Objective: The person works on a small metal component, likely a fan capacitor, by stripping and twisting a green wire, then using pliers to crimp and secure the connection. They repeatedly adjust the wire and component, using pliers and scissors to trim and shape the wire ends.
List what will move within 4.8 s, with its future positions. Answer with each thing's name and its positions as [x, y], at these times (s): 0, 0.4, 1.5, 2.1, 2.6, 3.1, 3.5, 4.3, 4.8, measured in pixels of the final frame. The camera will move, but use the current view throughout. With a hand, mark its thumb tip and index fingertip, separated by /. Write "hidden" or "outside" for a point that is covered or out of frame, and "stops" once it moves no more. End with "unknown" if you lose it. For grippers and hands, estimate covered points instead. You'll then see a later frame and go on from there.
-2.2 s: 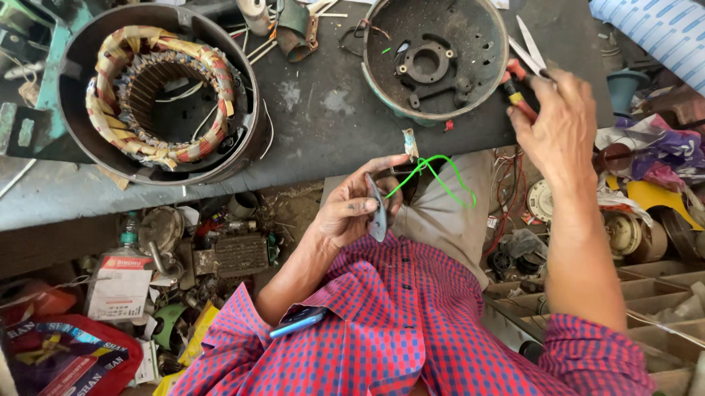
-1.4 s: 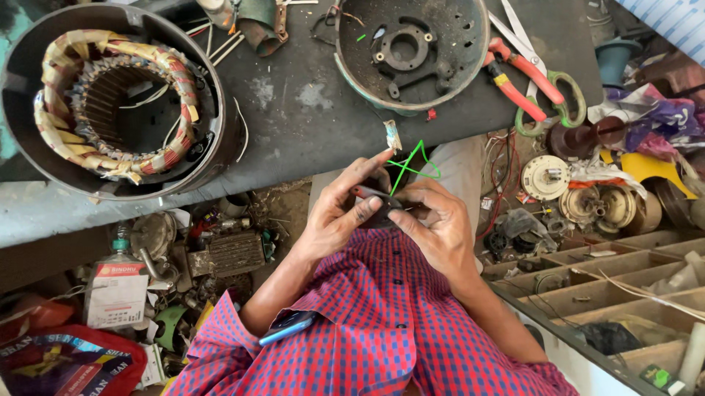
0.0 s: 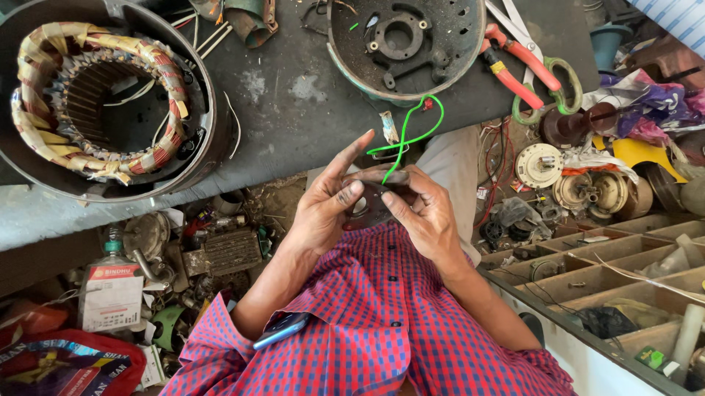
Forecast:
dark C-shaped switch plate: [372, 198] [375, 192] [394, 183] [390, 165] [389, 163] [387, 162] [387, 162] [382, 158] [380, 162]
green wire: [408, 137] [406, 137] [471, 263] [416, 262] [409, 256] [414, 253] [412, 252] [407, 247] [404, 246]
left hand: [361, 184]/[367, 136] [353, 173]/[372, 132] [390, 227]/[349, 118] [385, 212]/[345, 96] [391, 213]/[349, 101] [385, 209]/[353, 97] [380, 208]/[346, 96] [377, 207]/[342, 97] [342, 176]/[355, 102]
right hand: [385, 197]/[379, 184] [390, 190]/[385, 179] [401, 208]/[411, 217] [415, 181]/[418, 144] [399, 184]/[404, 139] [396, 182]/[388, 151] [394, 203]/[400, 176] [392, 203]/[395, 192] [389, 205]/[393, 193]

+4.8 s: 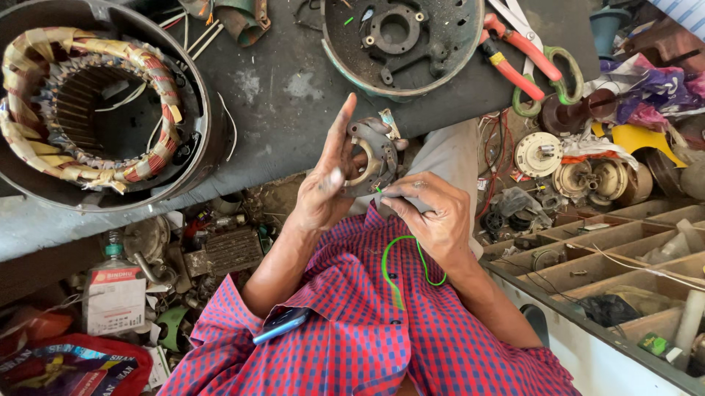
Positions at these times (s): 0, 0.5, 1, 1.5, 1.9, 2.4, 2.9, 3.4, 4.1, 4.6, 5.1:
dark C-shaped switch plate: [376, 157] [374, 161] [371, 163] [367, 159] [363, 156] [366, 157] [361, 159] [365, 177] [367, 182] stops
green wire: [403, 242] [401, 224] [394, 219] [408, 205] [460, 205] [401, 212] [435, 199] [460, 218] [435, 207] [470, 218] [447, 181]
left hand: [337, 173]/[349, 97] [341, 147]/[364, 110] [334, 141]/[365, 112] [334, 140]/[356, 106] [322, 139]/[348, 98] [323, 137]/[352, 97] [316, 136]/[346, 102] [324, 141]/[357, 107] [325, 139]/[370, 115] [329, 143]/[376, 121] [328, 144]/[375, 124]
right hand: [386, 200]/[390, 188] [384, 200]/[389, 188] [385, 206]/[391, 191] [423, 208]/[417, 199] [500, 213]/[466, 206] [434, 215]/[431, 200] [455, 215]/[445, 202] [535, 208]/[518, 190] [481, 193]/[471, 171] [514, 184]/[513, 176] [487, 206]/[489, 189]

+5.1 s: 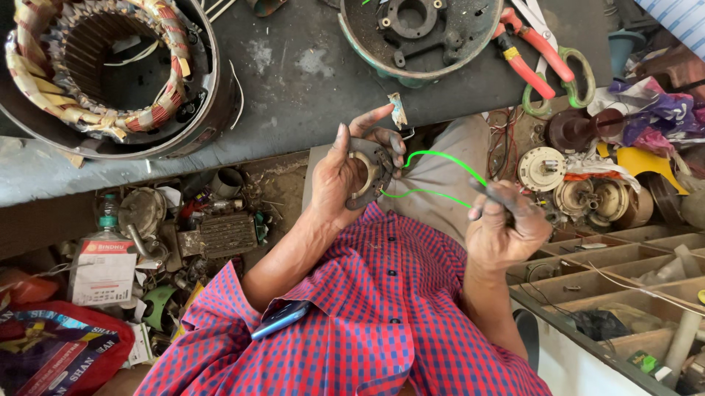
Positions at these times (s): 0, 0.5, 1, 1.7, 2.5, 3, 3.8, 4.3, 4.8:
dark C-shaped switch plate: [373, 172] [370, 169] [368, 169] [365, 169] [368, 174] [367, 176] [366, 188] [351, 195] [350, 199]
green wire: [454, 173] [434, 176] [427, 173] [411, 190] [386, 189] [422, 203] [416, 222] [392, 203] [416, 208]
left hand: [338, 124]/[387, 109] [333, 120]/[381, 105] [332, 120]/[379, 105] [327, 119]/[376, 106] [342, 126]/[386, 126] [339, 128]/[388, 136] [326, 140]/[378, 144] [307, 142]/[365, 145] [305, 146]/[365, 151]
right hand: [493, 202]/[496, 185] [471, 206]/[476, 189] [461, 201]/[463, 185] [450, 210]/[451, 198] [413, 219]/[401, 203] [421, 212]/[406, 180] [370, 217]/[363, 203] [383, 208]/[384, 194] [449, 226]/[453, 222]

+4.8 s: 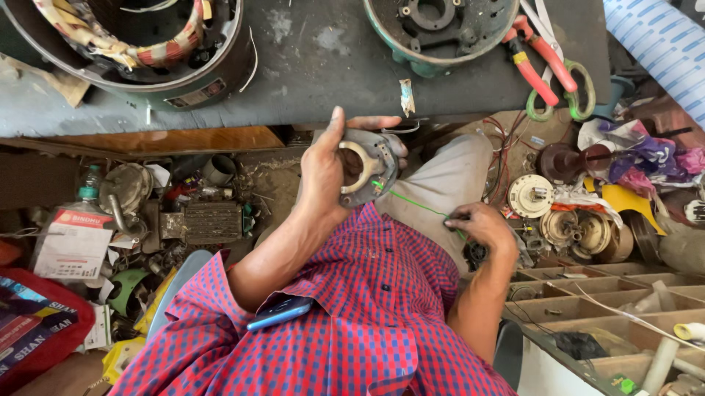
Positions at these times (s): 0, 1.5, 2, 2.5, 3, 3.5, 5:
dark C-shaped switch plate: [370, 167] [393, 178] [394, 176] [393, 174] [394, 175] [385, 170] [388, 168]
green wire: [419, 205] [405, 221] [484, 185] [404, 241] [401, 203] [441, 161] [402, 232]
left hand: [334, 108]/[392, 122] [361, 128]/[416, 135] [368, 129]/[418, 137] [359, 123]/[415, 128] [361, 123]/[416, 127] [353, 119]/[405, 124] [352, 116]/[408, 121]
right hand: [449, 226]/[453, 222] [406, 199]/[398, 160] [399, 197]/[398, 157] [393, 197]/[406, 164] [401, 199]/[408, 191] [399, 199]/[397, 186] [398, 191]/[411, 138]

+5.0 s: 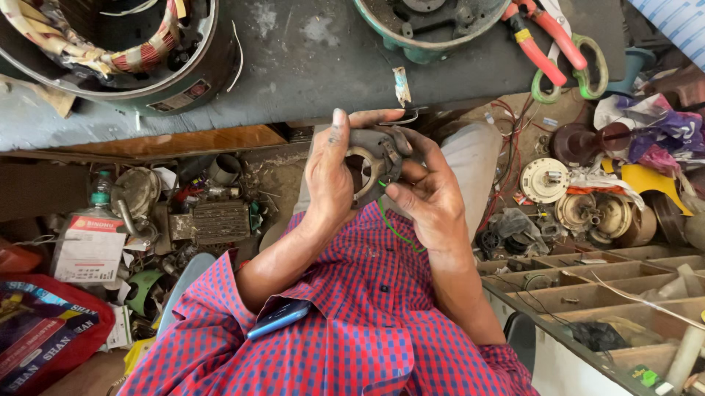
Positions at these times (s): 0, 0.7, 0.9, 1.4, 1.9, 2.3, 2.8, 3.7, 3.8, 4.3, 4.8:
dark C-shaped switch plate: [377, 164] [382, 167] [384, 167] [382, 165] [383, 163] [377, 155] [379, 132] [366, 108] [366, 108] [358, 96] [351, 100]
green wire: [395, 229] [393, 223] [397, 228] [392, 225] [393, 222] [392, 215] [390, 190] [385, 172] [381, 161] [395, 123] [377, 156]
left hand: [333, 112]/[394, 113] [338, 113]/[400, 120] [343, 114]/[405, 122] [349, 114]/[403, 121] [344, 110]/[402, 117] [333, 97]/[396, 104] [332, 71]/[394, 79] [318, 47]/[380, 58] [320, 46]/[382, 58] [301, 38]/[365, 40] [291, 39]/[356, 41]
right hand: [388, 187]/[401, 131] [394, 189]/[400, 130] [401, 189]/[403, 133] [386, 187]/[397, 135] [388, 186]/[401, 133] [403, 170]/[403, 124] [385, 161]/[410, 98] [390, 129]/[398, 107] [381, 136]/[385, 120] [378, 111]/[385, 99] [378, 111]/[379, 97]

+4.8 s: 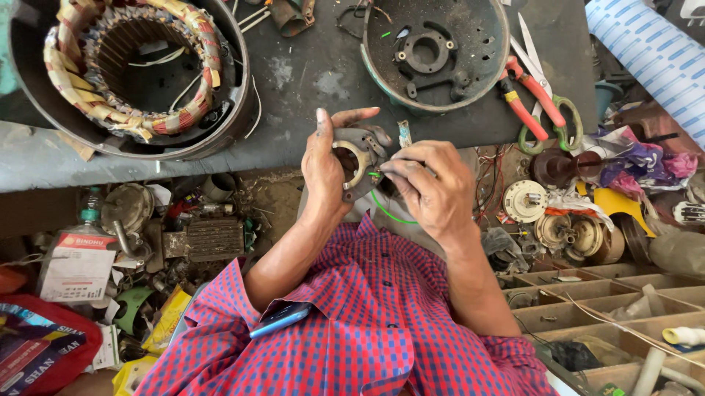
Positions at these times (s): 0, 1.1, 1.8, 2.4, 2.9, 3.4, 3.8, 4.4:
dark C-shaped switch plate: [365, 161] [365, 162] [365, 159] [364, 159] [361, 152] [354, 140] [358, 141] [356, 148]
green wire: [388, 212] [375, 229] [378, 225] [376, 226] [379, 220] [379, 219] [374, 214] [370, 220]
left hand: [315, 110]/[371, 111] [323, 107]/[357, 84] [353, 114]/[353, 75] [355, 120]/[355, 83] [360, 116]/[360, 79] [359, 108]/[359, 73] [355, 106]/[353, 69] [352, 106]/[354, 75]
right hand: [389, 172]/[391, 164] [381, 177]/[382, 147] [381, 174]/[382, 149] [385, 167]/[378, 147] [384, 176]/[376, 167] [372, 164]/[366, 155] [381, 158]/[382, 143] [369, 166]/[360, 155]

